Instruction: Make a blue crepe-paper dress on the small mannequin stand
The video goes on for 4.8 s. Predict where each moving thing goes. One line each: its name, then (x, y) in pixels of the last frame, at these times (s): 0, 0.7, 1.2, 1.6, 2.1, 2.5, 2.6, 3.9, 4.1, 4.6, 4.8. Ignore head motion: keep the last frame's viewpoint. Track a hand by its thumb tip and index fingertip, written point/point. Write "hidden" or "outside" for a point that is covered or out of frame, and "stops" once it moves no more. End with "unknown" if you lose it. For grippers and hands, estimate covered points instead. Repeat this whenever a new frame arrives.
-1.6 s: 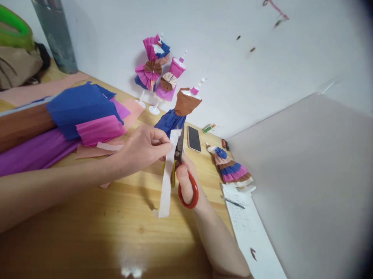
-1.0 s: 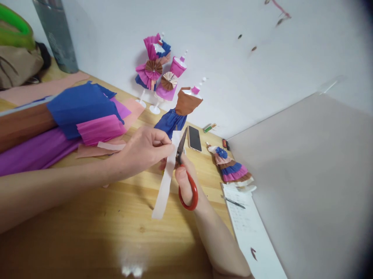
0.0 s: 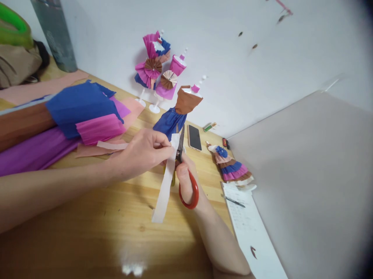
scissors with red and yellow handles: (180, 164) (181, 171) (157, 180) (151, 188) (150, 191) (151, 200) stops
pale pink crepe-paper strip: (167, 178) (154, 115) (129, 79) (138, 86) (143, 95) (147, 97) (148, 99) (155, 110) (155, 112) (155, 115) (157, 119)
tiny pale paper offcut: hidden hidden (149, 166) (149, 166) (149, 166) (149, 166) (138, 180) (187, 159) (187, 160) hidden hidden
left hand: (172, 153)/(171, 161) (151, 91)/(151, 99) (118, 40)/(119, 53) (133, 61)/(136, 73) (139, 73)/(141, 82) (144, 77)/(144, 88) (144, 80)/(146, 90) (153, 95)/(153, 106) (157, 97)/(156, 108) (156, 100)/(155, 111) (158, 102)/(157, 113)
right hand: (180, 163)/(163, 162) (164, 182)/(173, 176) (150, 189)/(155, 171) (145, 195)/(147, 181) (154, 197)/(144, 173) (159, 184)/(159, 192) (159, 181)/(153, 183) (192, 160)/(190, 161) (190, 162)/(188, 162) (192, 147)/(193, 149) (194, 143)/(197, 151)

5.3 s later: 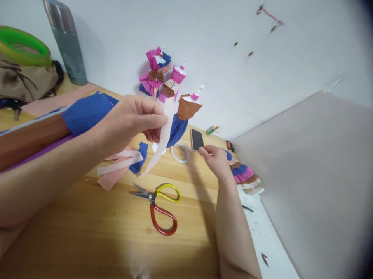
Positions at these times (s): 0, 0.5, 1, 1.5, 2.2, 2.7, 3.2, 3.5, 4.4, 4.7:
pale pink crepe-paper strip: (164, 138) (165, 175) (172, 173) (173, 161) (175, 143) (174, 135) (171, 128) (171, 128) (173, 134) (170, 136)
left hand: (168, 122)/(162, 133) (175, 160)/(170, 164) (177, 156)/(178, 156) (185, 153)/(176, 163) (177, 148)/(172, 155) (171, 137)/(170, 141) (166, 128)/(168, 126) (165, 128)/(168, 125) (167, 137)/(164, 135) (165, 137)/(168, 137)
right hand: (199, 147)/(202, 156) (198, 147)/(181, 139) (191, 138)/(193, 142) (203, 135)/(203, 137) (206, 135)/(208, 137) (208, 135)/(208, 135) (205, 136)/(207, 134) (204, 138)/(205, 136) (201, 138)/(203, 135) (200, 141)/(196, 137)

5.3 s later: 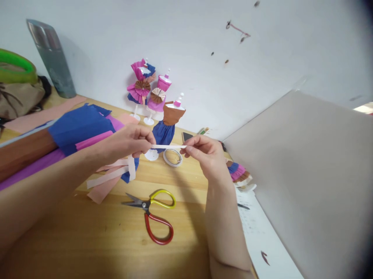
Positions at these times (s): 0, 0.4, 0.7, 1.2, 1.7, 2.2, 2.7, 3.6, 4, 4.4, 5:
pale pink crepe-paper strip: (158, 146) (160, 149) (160, 148) (161, 129) (161, 124) (162, 122) (162, 120) (162, 123) (159, 130) (156, 134) (153, 137)
small mannequin with brown bodice and blue skirt: (167, 126) (167, 126) (167, 126) (167, 126) (167, 126) (165, 127) (165, 126) (163, 127) (160, 134) (156, 138) (153, 142)
left hand: (150, 148)/(151, 151) (153, 149)/(149, 151) (153, 148)/(150, 152) (156, 126)/(153, 132) (158, 123)/(155, 128) (159, 120)/(157, 122) (159, 119)/(157, 120) (157, 120)/(156, 120) (159, 124)/(156, 124) (162, 126)/(161, 124) (162, 128)/(162, 109)
right hand: (184, 148)/(186, 149) (184, 151)/(185, 153) (187, 149)/(188, 150) (182, 133)/(185, 134) (180, 126)/(183, 127) (174, 119)/(178, 121) (172, 117)/(177, 119) (168, 121)/(168, 118) (165, 131)/(167, 123) (161, 134)/(160, 119) (155, 136)/(156, 126)

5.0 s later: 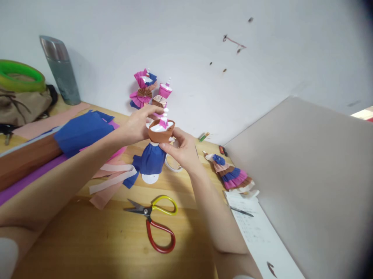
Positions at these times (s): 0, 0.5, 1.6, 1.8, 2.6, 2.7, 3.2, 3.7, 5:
pale pink crepe-paper strip: (155, 143) (158, 143) (184, 145) (187, 147) (187, 148) (188, 151) (186, 161) (184, 157) (187, 151)
left hand: (164, 135)/(164, 116) (165, 136)/(163, 130) (165, 140)/(167, 133) (165, 141)/(167, 135) (165, 141)/(165, 136) (166, 141)/(165, 137) (166, 143)/(168, 135) stops
right hand: (157, 143)/(158, 133) (160, 143)/(164, 136) (177, 144)/(176, 138) (178, 147)/(178, 143) (186, 148)/(186, 149) (188, 150)/(186, 147) (189, 166)/(189, 160) (183, 158)/(186, 158) (187, 155)/(190, 159)

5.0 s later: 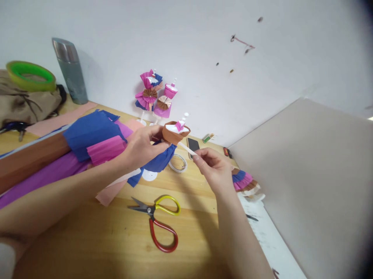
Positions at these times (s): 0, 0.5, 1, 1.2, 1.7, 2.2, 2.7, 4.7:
pale pink crepe-paper strip: (191, 152) (182, 158) (188, 152) (192, 149) (183, 137) (176, 127) (162, 125) (138, 147)
small mannequin with brown bodice and blue skirt: (167, 149) (167, 149) (168, 148) (169, 148) (172, 155) (174, 157) (174, 154) (178, 144)
left hand: (170, 143)/(173, 136) (170, 143)/(173, 136) (170, 146)/(175, 139) (170, 148)/(174, 129) (174, 165)/(174, 148) (177, 163)/(176, 155) (178, 163)/(175, 150) (142, 165)/(145, 161)
right hand: (192, 155)/(194, 160) (183, 162)/(179, 164) (186, 153)/(184, 156) (192, 138)/(194, 142) (176, 129)/(178, 131) (185, 118)/(183, 121) (156, 120)/(157, 116) (172, 147)/(173, 138)

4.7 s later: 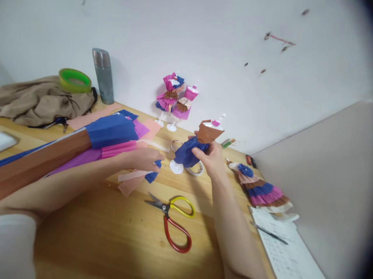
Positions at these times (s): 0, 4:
long peach crepe-paper sheet: (95, 115) (113, 98)
left hand: (159, 162)/(162, 159) (116, 103)/(107, 103)
right hand: (191, 148)/(193, 139) (222, 144)/(205, 135)

